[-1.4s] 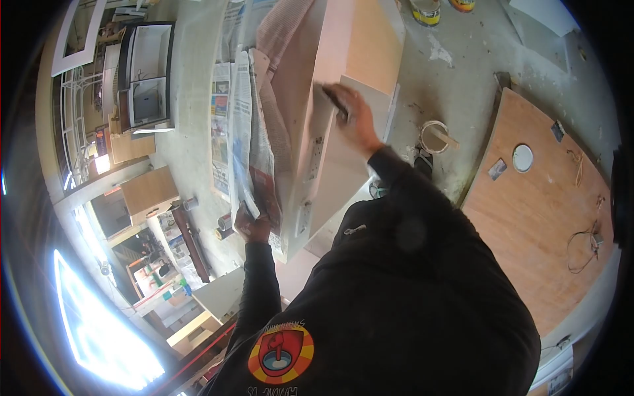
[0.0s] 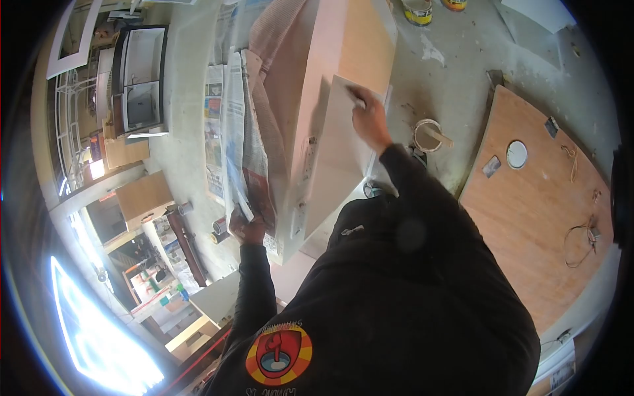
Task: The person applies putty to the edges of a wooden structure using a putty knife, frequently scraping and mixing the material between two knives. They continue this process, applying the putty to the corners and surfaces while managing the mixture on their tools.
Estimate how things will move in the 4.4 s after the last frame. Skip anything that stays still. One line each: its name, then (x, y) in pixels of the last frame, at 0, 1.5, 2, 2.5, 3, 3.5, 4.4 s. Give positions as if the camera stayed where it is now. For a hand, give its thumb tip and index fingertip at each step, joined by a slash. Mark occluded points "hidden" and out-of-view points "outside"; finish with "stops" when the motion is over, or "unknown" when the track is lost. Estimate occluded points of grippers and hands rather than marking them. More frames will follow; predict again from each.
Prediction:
narrow metal putty knife with dark grip: (351, 94) (320, 136) (325, 134) (322, 137) (324, 117) (319, 105) (350, 138)
right hand: (356, 112)/(341, 91) (341, 147)/(321, 124) (342, 144)/(330, 123) (340, 152)/(321, 131) (340, 134)/(328, 110) (339, 120)/(325, 96) (360, 159)/(340, 134)

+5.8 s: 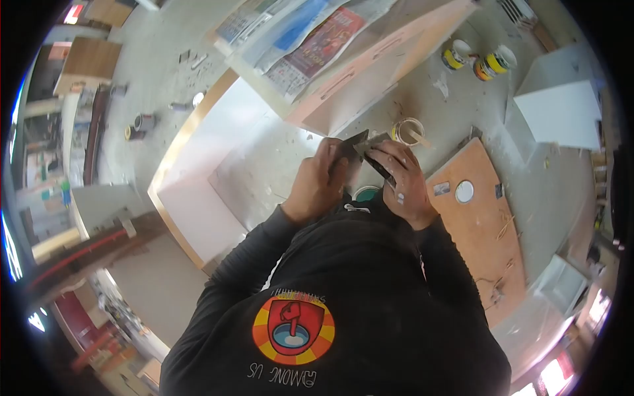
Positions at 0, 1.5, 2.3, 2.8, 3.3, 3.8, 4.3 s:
narrow metal putty knife with dark grip: (375, 155) (359, 185) (327, 113) (319, 112) (325, 124) (326, 110) (309, 125)
wide metal putty knife: (349, 153) (331, 178) (231, 225) (225, 221) (224, 210) stops
left hand: (343, 161)/(341, 147) (337, 190)/(326, 181) (224, 227)/(221, 220) (219, 222)/(217, 214) (219, 210)/(219, 204) stops
right hand: (385, 174)/(373, 150) (385, 193)/(364, 183) (331, 124)/(328, 106) (321, 124)/(321, 103) (327, 132)/(329, 114) (330, 123)/(330, 104) (310, 136)/(311, 115)

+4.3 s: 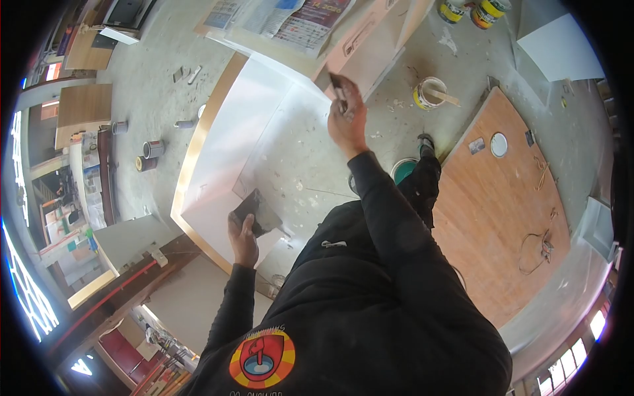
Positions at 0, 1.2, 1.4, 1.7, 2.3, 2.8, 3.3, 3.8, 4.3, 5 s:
narrow metal putty knife with dark grip: (336, 88) (344, 81) (339, 80) (340, 91) (340, 78) (333, 128) (340, 176) (399, 147) (383, 104) (385, 89)
wide metal putty knife: (256, 214) (258, 223) (258, 226) (260, 225) (262, 233) (272, 207) (309, 179) (357, 153) (370, 128) (356, 110)
left hand: (249, 215)/(246, 207) (252, 224)/(248, 217) (251, 228)/(247, 220) (255, 227)/(249, 219) (256, 234)/(249, 225) (272, 211)/(268, 200) (306, 185)/(300, 169) (349, 155)/(345, 142) (366, 126)/(360, 121) (355, 114)/(345, 107)
right hand: (340, 101)/(335, 76) (345, 86)/(349, 66) (338, 90)/(344, 67) (342, 103)/(346, 81) (339, 84)/(346, 63) (346, 141)/(330, 120) (356, 198)/(339, 184) (408, 164)/(397, 139) (389, 92)/(378, 95) (394, 92)/(385, 85)

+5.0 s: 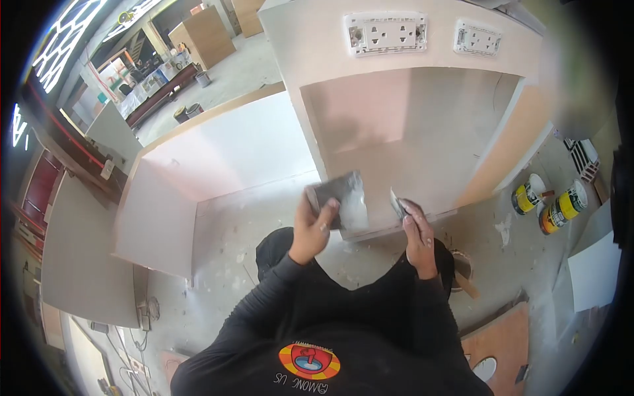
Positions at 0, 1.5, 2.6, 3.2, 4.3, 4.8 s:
narrow metal putty knife with dark grip: (398, 206) (343, 240) (344, 244) (374, 233) (372, 246) (365, 255)
wide metal putty knife: (339, 201) (314, 225) (313, 230) (332, 251) (319, 239) (336, 240)
left hand: (333, 202)/(329, 187) (309, 231)/(305, 219) (306, 235)/(304, 223) (326, 241)/(330, 243) (317, 238)/(319, 231) (340, 246)/(336, 236)
right hand: (407, 217)/(402, 202) (337, 262)/(333, 247) (342, 260)/(342, 248) (377, 242)/(377, 234) (386, 242)/(385, 233) (363, 244)/(367, 241)

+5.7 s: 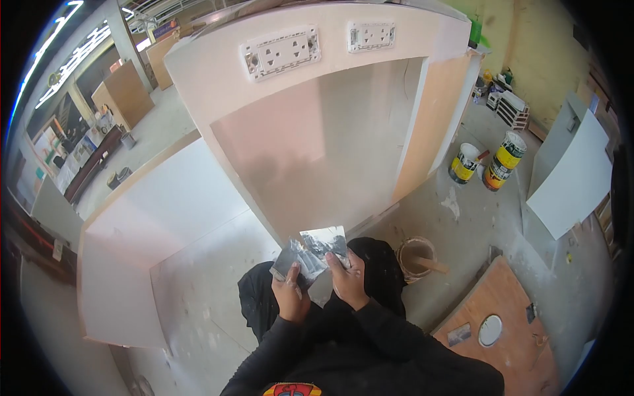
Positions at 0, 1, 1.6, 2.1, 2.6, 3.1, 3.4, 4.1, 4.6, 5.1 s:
narrow metal putty knife with dark grip: (325, 246) (324, 294) (335, 266) (318, 281) (317, 282) (317, 280) (320, 282) (317, 271) (307, 274) (301, 264)
wide metal putty knife: (297, 263) (302, 269) (278, 268) (265, 263) (263, 263) (258, 265) (256, 264) (251, 251) (249, 253) (252, 247)
left hand: (297, 264)/(294, 257) (305, 274)/(304, 268) (272, 271)/(271, 262) (254, 267)/(256, 259) (245, 264)/(254, 258) (247, 267)/(252, 258) (248, 266)/(250, 258) (246, 255)/(245, 248) (243, 255)/(242, 248) (247, 251)/(244, 245)
right hand: (332, 253)/(329, 248) (321, 288)/(319, 284) (346, 264)/(337, 253) (333, 276)/(320, 270) (330, 281)/(318, 274) (330, 281)/(318, 271) (335, 277)/(317, 272) (320, 281)/(314, 267) (311, 288)/(305, 272) (302, 285)/(294, 270)

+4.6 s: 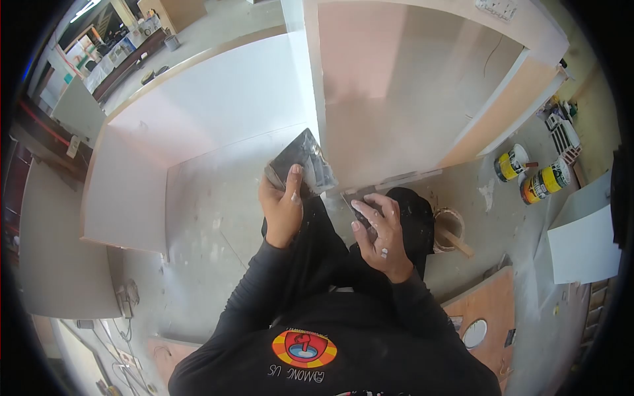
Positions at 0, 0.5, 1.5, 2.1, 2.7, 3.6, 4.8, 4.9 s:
narrow metal putty knife with dark grip: (359, 207) (357, 193) (356, 201) (368, 201) (328, 218) (375, 227) (465, 201) (454, 199)
wide metal putty knife: (301, 165) (308, 159) (314, 189) (322, 199) (301, 197) (309, 204) (425, 205) (422, 201)
left hand: (294, 165)/(294, 158) (301, 162)/(298, 155) (306, 191)/(304, 184) (314, 195)/(309, 189) (295, 187)/(310, 203) (304, 208)/(306, 195) (423, 203)/(422, 195) (421, 201)/(419, 191)
right hand: (357, 224)/(358, 203) (350, 217)/(350, 198) (345, 228)/(344, 212) (363, 225)/(363, 208) (335, 251)/(326, 234) (384, 234)/(380, 223) (473, 212)/(471, 209) (457, 211)/(459, 208)

